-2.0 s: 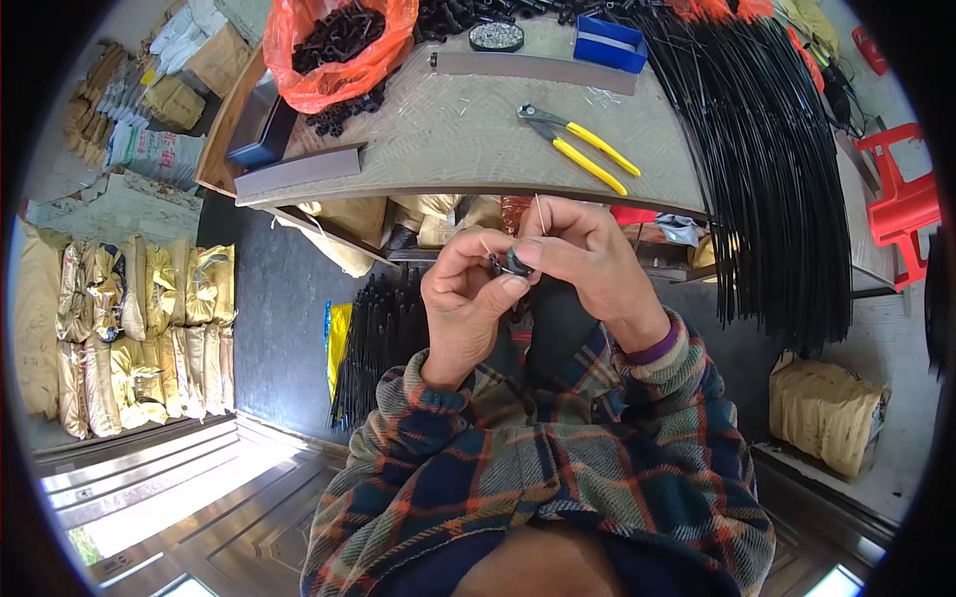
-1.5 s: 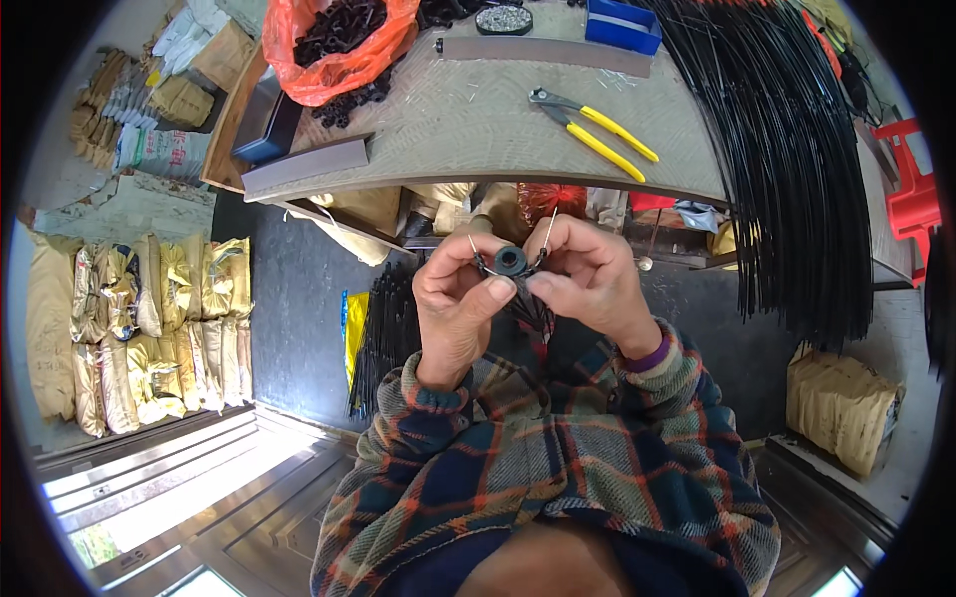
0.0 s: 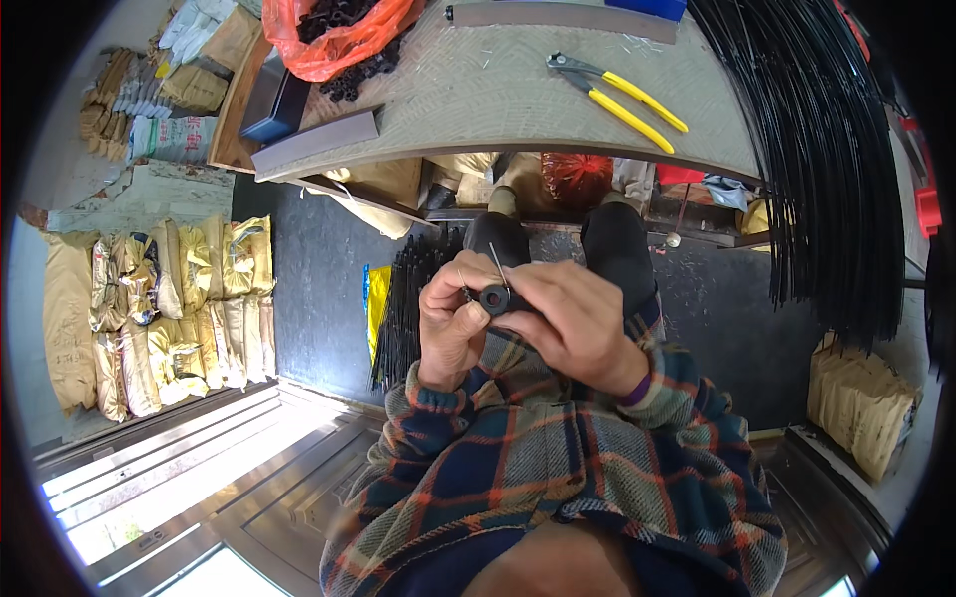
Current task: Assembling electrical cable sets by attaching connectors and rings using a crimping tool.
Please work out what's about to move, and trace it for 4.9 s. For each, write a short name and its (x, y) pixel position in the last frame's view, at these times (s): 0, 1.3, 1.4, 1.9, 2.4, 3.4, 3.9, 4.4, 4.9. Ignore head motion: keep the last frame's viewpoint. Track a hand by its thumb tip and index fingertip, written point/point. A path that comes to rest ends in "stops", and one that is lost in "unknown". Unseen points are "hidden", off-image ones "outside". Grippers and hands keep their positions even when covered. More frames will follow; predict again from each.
black umbrella rib assembly with round hub: (496, 300) (500, 324) (504, 323) (491, 291) (461, 280) (473, 284) (517, 330) (524, 326) (499, 301)
yellow-handled cutting pliers: (609, 94) (609, 94) (609, 94) (609, 94) (628, 73) (565, 278) (605, 333) (615, 342) (602, 282)
left hand: (484, 311)/(492, 291) (533, 360)/(533, 312) (535, 361)/(535, 315) (477, 309)/(524, 286) (453, 299)/(493, 285) (463, 302)/(503, 269) (547, 387)/(566, 302) (545, 389)/(574, 308) (532, 334)/(532, 258)
right hand: (503, 315)/(514, 280) (522, 316)/(507, 300) (531, 311)/(516, 294) (521, 242)/(513, 215) (631, 105)/(637, 105) (591, 261)/(579, 244) (659, 399)/(622, 317) (678, 387)/(630, 336) (652, 294)/(603, 252)

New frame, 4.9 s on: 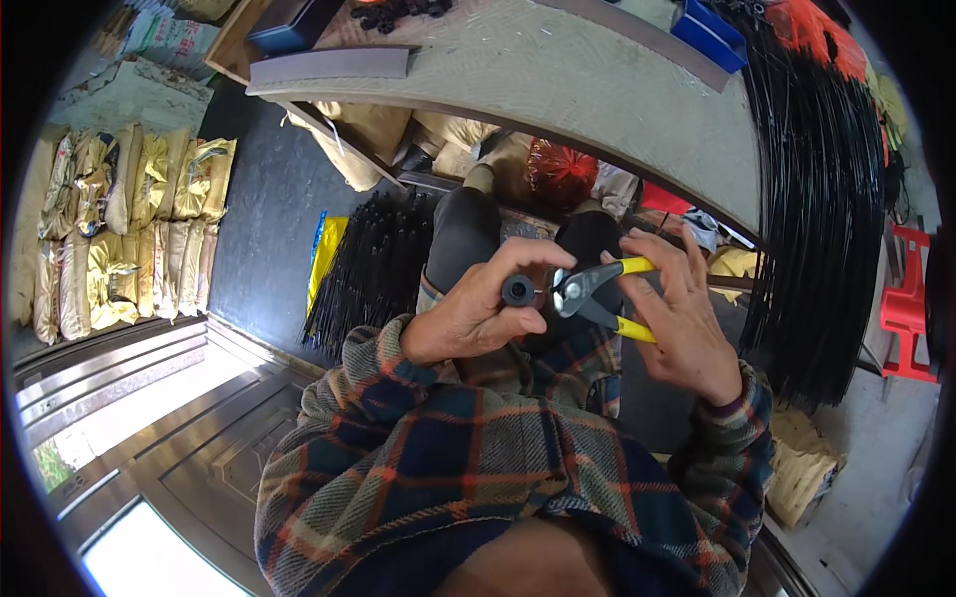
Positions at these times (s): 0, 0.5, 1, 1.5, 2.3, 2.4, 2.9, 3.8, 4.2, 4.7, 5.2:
black umbrella rib assembly with round hub: (518, 291) (485, 267) (501, 272) (512, 278) (513, 265) (515, 264) (532, 305) (503, 242) (462, 224) (452, 217) (506, 191)
yellow-handled cutting pliers: (609, 294) (576, 298) (567, 306) (608, 318) (622, 278) (622, 277) (625, 332) (687, 194) outside outside (610, 112)
left hand: (550, 335)/(561, 254) (475, 291)/(525, 248) (496, 294)/(538, 245) (503, 304)/(558, 241) (503, 285)/(554, 244) (505, 282)/(556, 245) (518, 362)/(581, 270) (487, 234)/(540, 226) (436, 232)/(481, 223) (428, 211)/(480, 217) (472, 181)/(540, 199)
right hand: (649, 317)/(620, 266) (589, 355)/(565, 296) (581, 349)/(560, 302) (638, 366)/(618, 336) (643, 254)/(637, 260) (642, 256)/(637, 259) (652, 377)/(650, 351) (641, 232)/(631, 220) outside outside (583, 170)/(573, 190)

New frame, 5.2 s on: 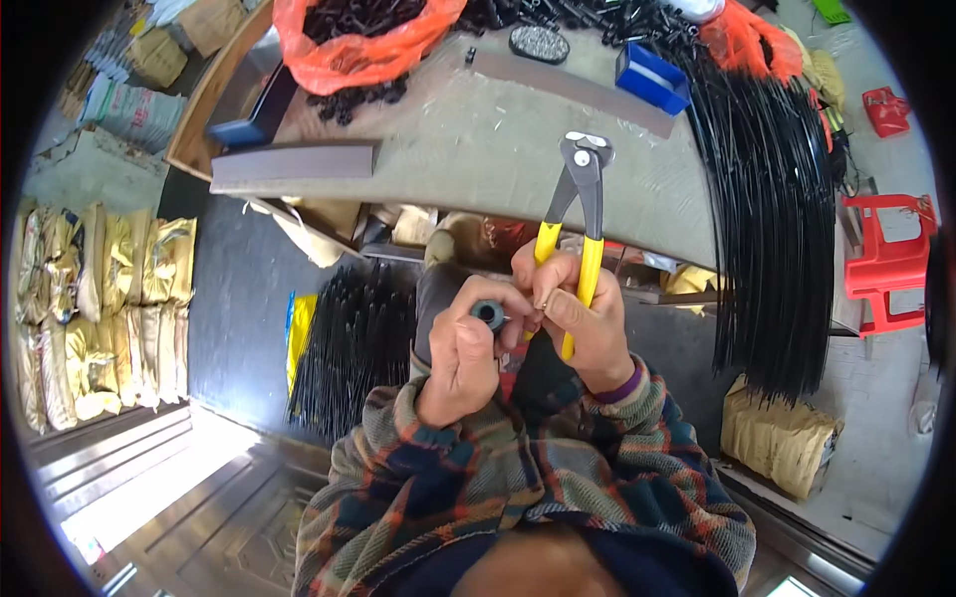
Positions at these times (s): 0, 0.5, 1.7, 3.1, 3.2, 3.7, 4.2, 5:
black umbrella rib assembly with round hub: (487, 315) (452, 348) (522, 398) (465, 385) (462, 382) (455, 383) (469, 380) (434, 383)
yellow-handled cutting pliers: (572, 231) (579, 28) (587, 381) (557, 371) (559, 367) (556, 359) (588, 386) (604, 336)
left hand: (463, 324)/(514, 306) (433, 366)/(484, 335) (514, 422)/(539, 372) (437, 393)/(491, 358) (436, 398)/(489, 357) (433, 412)/(484, 345) (445, 405)/(506, 362) (399, 420)/(435, 333)
right hand: (552, 287)/(543, 298) (556, 46)/(564, 48) (575, 369)/(574, 371) (590, 366)/(569, 348) (595, 362)/(564, 337) (605, 348)/(592, 320) (612, 407)/(592, 396) (605, 339)/(598, 315)

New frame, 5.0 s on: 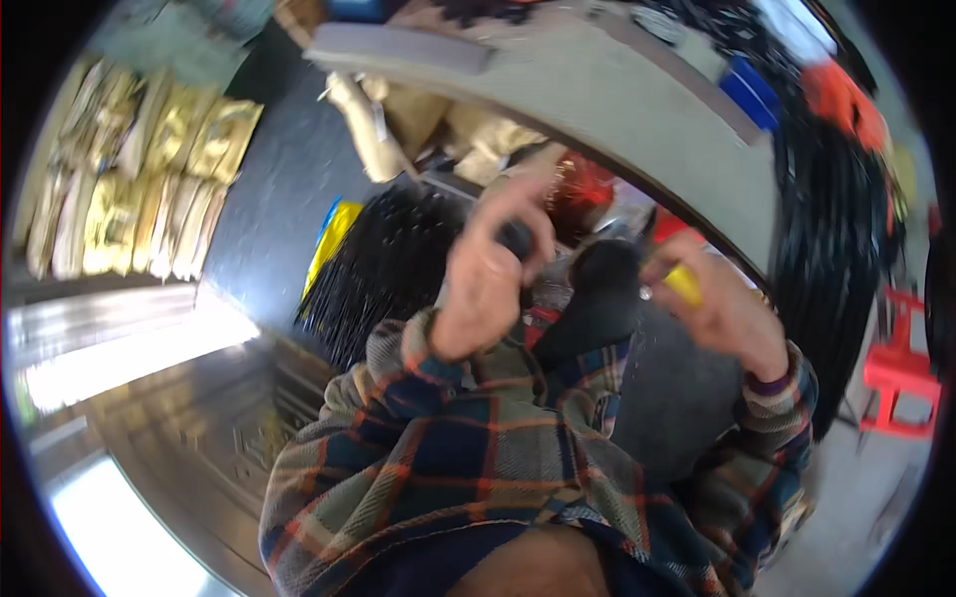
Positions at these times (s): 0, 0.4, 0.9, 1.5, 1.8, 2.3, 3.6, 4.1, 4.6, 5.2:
black umbrella rib assembly with round hub: (514, 242) (225, 289) hidden hidden hidden hidden hidden hidden hidden hidden
yellow-handled cutting pliers: (675, 278) (729, 163) (746, 172) stops
bundle of black umbrella ribs: hidden hidden hidden (797, 217) (808, 210) (912, 174) (777, 118) (725, 59) (786, 140) (786, 144)
left hand: (470, 256)/(524, 202) (154, 337)/(166, 265) (300, 412)/(263, 402) outside/(308, 589) (722, 294)/(757, 237) (772, 294)/(792, 241) (801, 89)/(796, 104) (768, 33)/(774, 43) (816, 133)/(823, 122) (812, 107)/(817, 101)
right hand: (669, 289)/(671, 260) (736, 185)/(747, 162) (793, 236)/(810, 252) (800, 204)/(802, 214) (807, 186)/(805, 199) unknown

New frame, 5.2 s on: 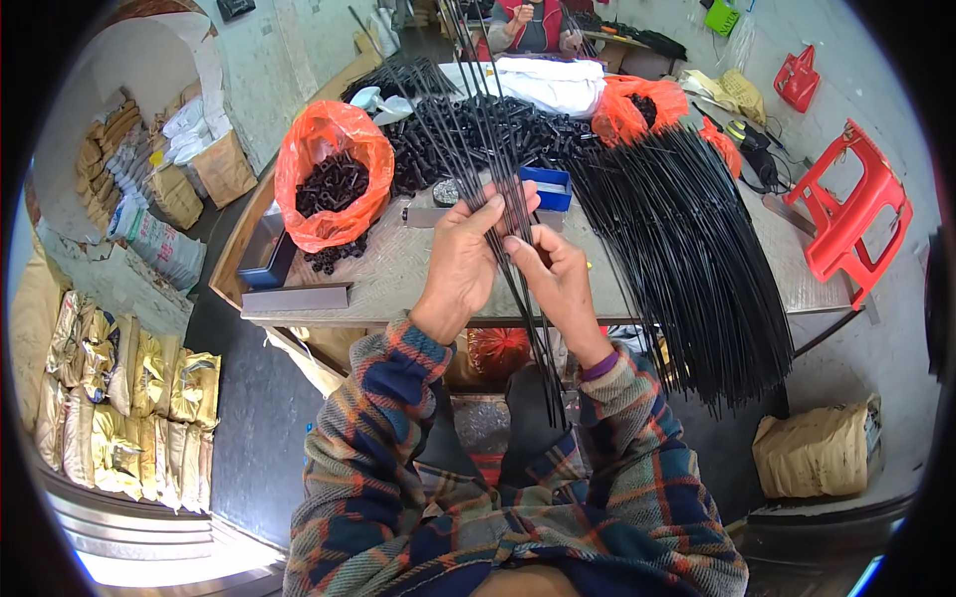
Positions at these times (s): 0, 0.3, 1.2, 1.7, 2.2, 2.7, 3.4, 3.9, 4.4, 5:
bundle of black umbrella ribs: (508, 236) (500, 233) (467, 240) (418, 273) (507, 258) (500, 246) (479, 289) (462, 305) (476, 293) (471, 291)
left hand: (500, 197)/(512, 182) (501, 193)/(504, 179) (479, 206)/(476, 184) (386, 256)/(359, 219) (459, 300)/(467, 298) (487, 253)/(507, 177) (461, 252)/(478, 238) (455, 349)/(476, 275) (473, 330)/(498, 288) (457, 312)/(485, 277)
right hand: (514, 242)/(510, 248) (527, 233)/(525, 243) (494, 252)/(484, 254) (432, 305)/(421, 319) (487, 269)/(469, 279) (500, 294)/(483, 298) (459, 349)/(443, 351) (461, 364)/(453, 359) (670, 325)/(637, 312) (549, 192)/(547, 190)

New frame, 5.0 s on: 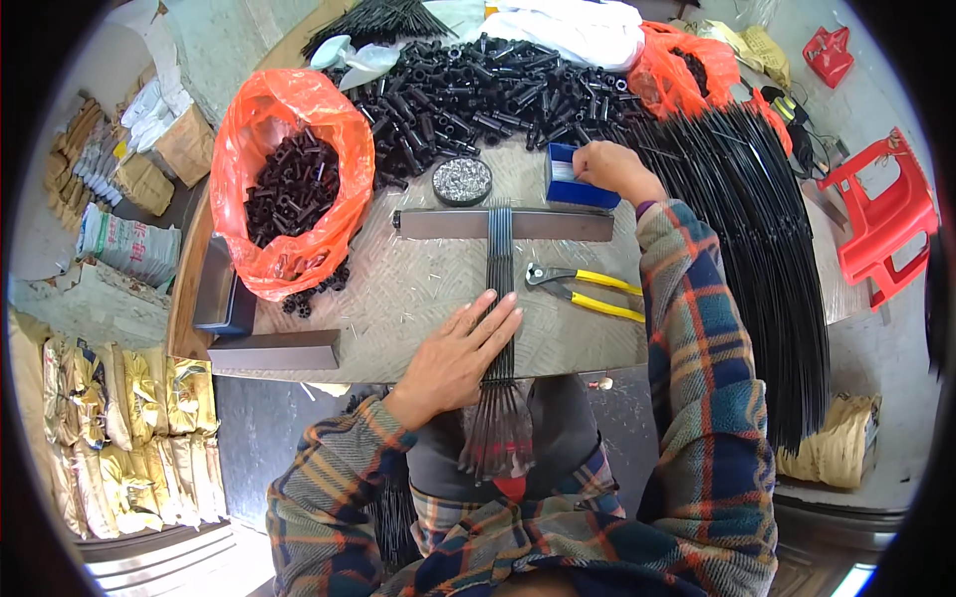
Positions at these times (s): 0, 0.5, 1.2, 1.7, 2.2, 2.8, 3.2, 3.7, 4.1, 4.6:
bundle of black umbrella ribs: (500, 331) (496, 341) (492, 347) (488, 351) (498, 352) stops
thin straight metal wire: hidden hidden (511, 210) (491, 210) (496, 207) hidden hidden hidden (493, 211) (495, 211)
right hand: (587, 174)/(584, 170) (528, 196)/(522, 193) (539, 205)/(532, 204) (527, 203)/(522, 202) (527, 203)/(525, 199) (534, 191)/(532, 186) (589, 164)/(589, 164) (587, 156)/(585, 155) (545, 206)/(537, 207) (546, 206)/(536, 204)

